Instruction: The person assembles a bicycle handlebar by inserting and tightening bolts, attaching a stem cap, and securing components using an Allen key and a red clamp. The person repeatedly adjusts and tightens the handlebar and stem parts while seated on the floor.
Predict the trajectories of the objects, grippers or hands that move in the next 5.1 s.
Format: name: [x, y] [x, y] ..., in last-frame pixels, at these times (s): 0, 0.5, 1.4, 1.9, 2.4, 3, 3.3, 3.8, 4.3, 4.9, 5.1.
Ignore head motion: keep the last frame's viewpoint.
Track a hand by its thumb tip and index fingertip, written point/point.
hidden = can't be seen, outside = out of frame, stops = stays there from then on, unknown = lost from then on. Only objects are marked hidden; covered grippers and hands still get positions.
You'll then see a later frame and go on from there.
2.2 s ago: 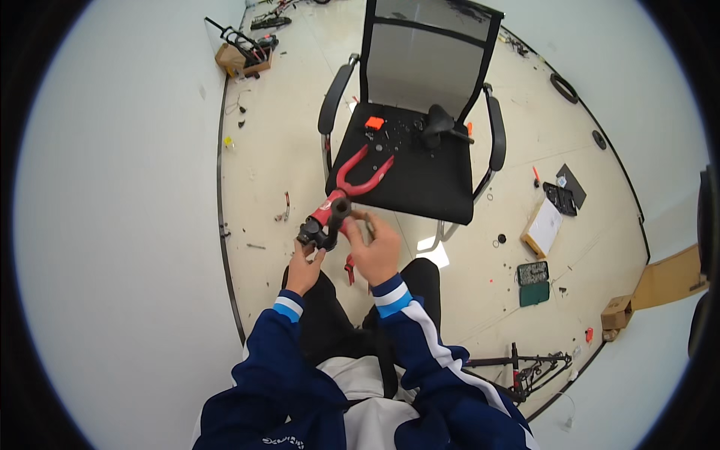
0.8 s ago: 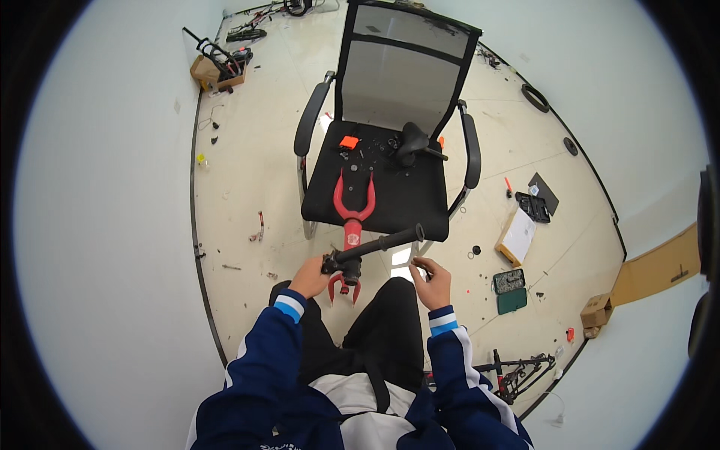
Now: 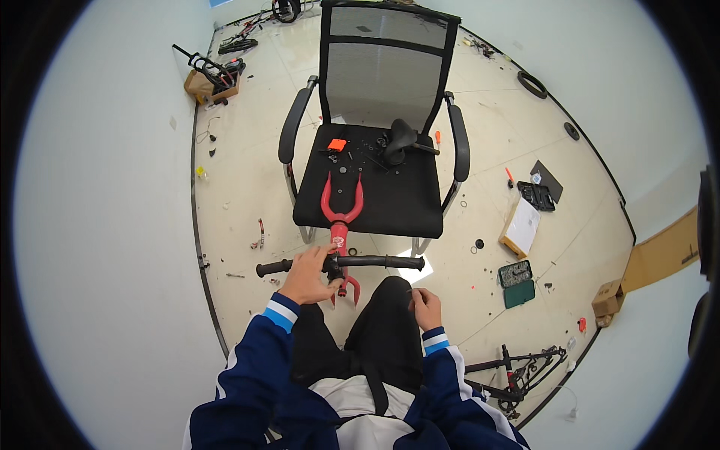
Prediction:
dark L-shaped Allen key: [412, 295] [392, 294] [342, 297] hidden hidden hidden hidden [349, 289] stops
left hand: [340, 280]/[336, 248] [349, 269]/[337, 247] [358, 267]/[345, 242] [353, 275]/[342, 250] stops
right hand: [414, 290]/[409, 294] [396, 289]/[387, 296] [354, 285]/[337, 286] [354, 288]/[344, 290] [346, 286]/[352, 291] [340, 286]/[345, 287] [340, 285]/[343, 286] [351, 287]/[349, 290] [341, 300]/[345, 295] stops

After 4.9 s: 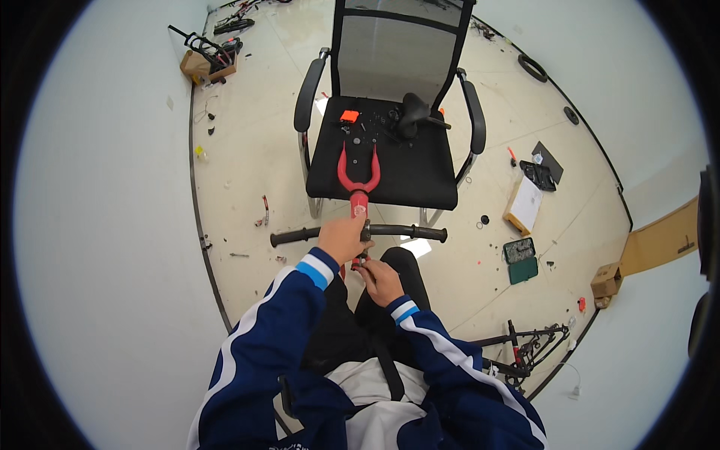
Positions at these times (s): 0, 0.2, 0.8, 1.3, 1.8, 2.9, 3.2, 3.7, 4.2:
red bike frame with fork and black handlebar: [359, 206] [358, 205] [358, 207] [360, 206] [367, 208] [341, 193] [346, 205] [348, 199] [346, 194]
dark L-shaped Allen key: [360, 262] [362, 263] [364, 269] [363, 293] [430, 169] stops
dark L-shaped Allen key: hidden hidden hidden hidden [389, 137] [389, 137] [392, 138] [383, 147] [420, 200]
left hand: [371, 244]/[359, 221] [372, 244]/[363, 222] [370, 247]/[360, 226] [373, 245]/[358, 224] [387, 246]/[368, 233] [346, 239]/[345, 217] [352, 252]/[347, 231] [360, 241]/[352, 220] [370, 231]/[353, 205]
right hand: [360, 269]/[363, 266] [360, 270]/[368, 269] [365, 272]/[383, 276] [363, 297]/[387, 296] [430, 174]/[437, 181] [400, 153]/[403, 152] [410, 154]/[407, 152] [400, 144]/[398, 138] [431, 196]/[427, 195]

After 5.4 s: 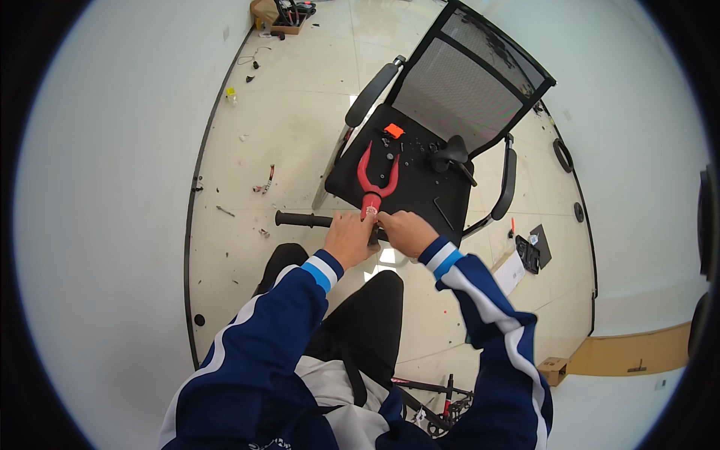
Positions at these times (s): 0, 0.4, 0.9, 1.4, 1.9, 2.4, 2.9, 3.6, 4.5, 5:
dark L-shaped Allen key: hidden [383, 227] [407, 175] [392, 187] [395, 202] [393, 202] [389, 221] [388, 220] [397, 220] [372, 252]
left hand: [375, 246]/[370, 218] [375, 245]/[369, 213] [376, 220]/[377, 212] [379, 214]/[379, 209] [377, 221]/[379, 212] [379, 221]/[380, 213] [376, 208]/[377, 204] [375, 220]/[379, 214] [368, 245]/[356, 218] [367, 246]/[354, 221]
right hand: [388, 228]/[380, 216] [383, 225]/[385, 224] [407, 179]/[395, 179] [394, 187]/[383, 185] [389, 213]/[388, 205] [387, 212]/[388, 204] [397, 227]/[397, 222] [398, 226]/[396, 222] [408, 226]/[413, 223] [370, 275]/[366, 258]

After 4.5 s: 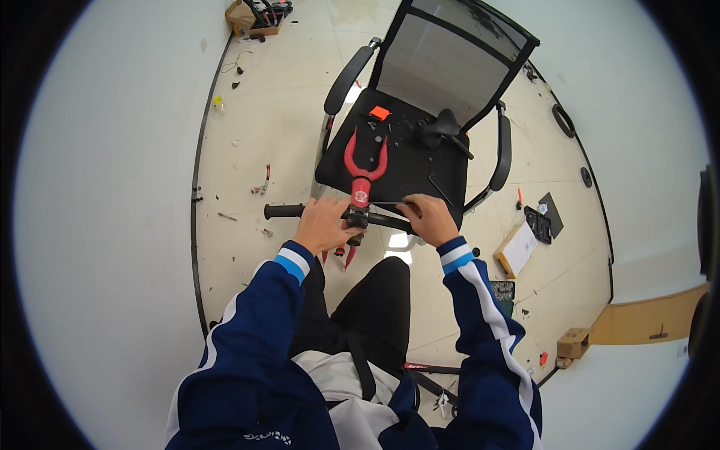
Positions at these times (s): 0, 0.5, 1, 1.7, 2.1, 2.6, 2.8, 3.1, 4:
dark L-shaped Allen key: [388, 202] [364, 237] [362, 233] [387, 184] [396, 201] [395, 223] [378, 239] [384, 237] [372, 227]
left hand: [362, 231]/[348, 205] [362, 233]/[347, 208] [303, 218]/[296, 212] [305, 218]/[304, 214] [306, 220]/[301, 216] [302, 217]/[296, 214] [303, 219]/[296, 217] [306, 220]/[300, 218] [300, 217]/[294, 216]
right hand: [400, 207]/[406, 204] [365, 262]/[359, 245] [369, 260]/[359, 252] [383, 161]/[390, 163] [410, 180]/[417, 183] [409, 240]/[419, 245] [376, 259]/[384, 268] [381, 257]/[389, 265] [377, 252]/[367, 245]

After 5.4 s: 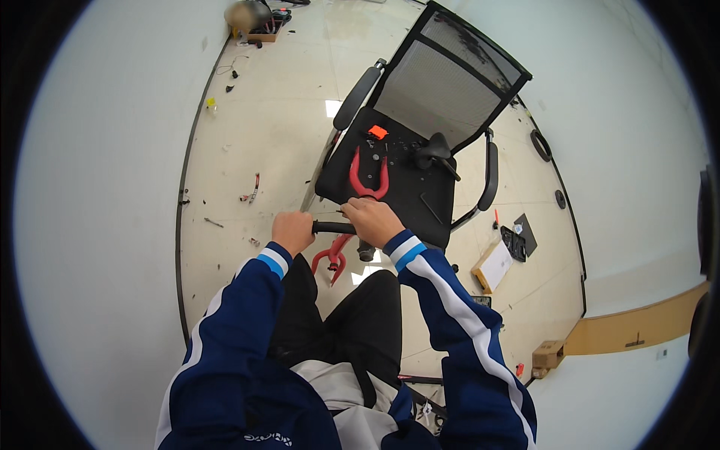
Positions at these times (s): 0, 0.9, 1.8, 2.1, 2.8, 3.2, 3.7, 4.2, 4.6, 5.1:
dark L-shaped Allen key: [345, 211] [352, 215] [351, 197] [348, 200] [363, 206] [369, 206] [390, 222] [372, 212] [359, 205] [344, 196]
right hand: [354, 217]/[349, 211] [373, 224]/[371, 215] [370, 211]/[369, 207] [369, 213]/[368, 208] [366, 218]/[363, 213] [365, 212]/[361, 202] [406, 230]/[408, 227] [321, 246]/[330, 240] [314, 201]/[323, 198] [359, 186]/[353, 178]

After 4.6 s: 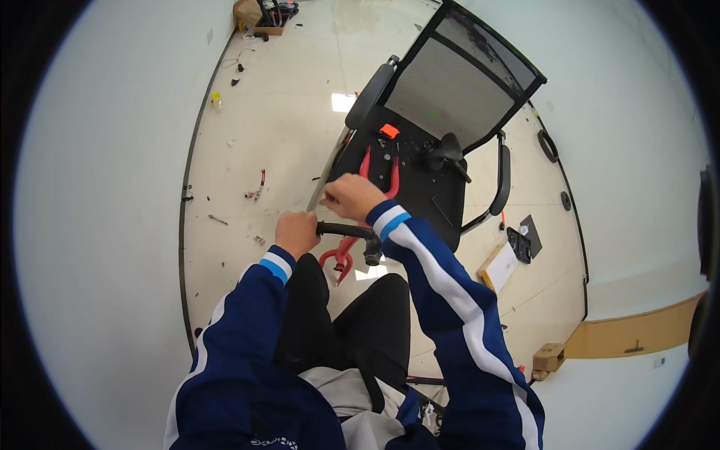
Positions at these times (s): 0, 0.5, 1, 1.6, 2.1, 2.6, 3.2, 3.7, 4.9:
dark L-shaped Allen key: [371, 208] [355, 198] [366, 213] [383, 215] [394, 233] [388, 229] [387, 228] stops
right hand: [325, 203]/[335, 200] [371, 188]/[365, 179] [359, 208]/[357, 195] [380, 211]/[391, 199] [390, 227]/[408, 237] [384, 224]/[394, 227] [385, 223]/[395, 229] [379, 241]/[386, 235] [384, 242]/[390, 234]

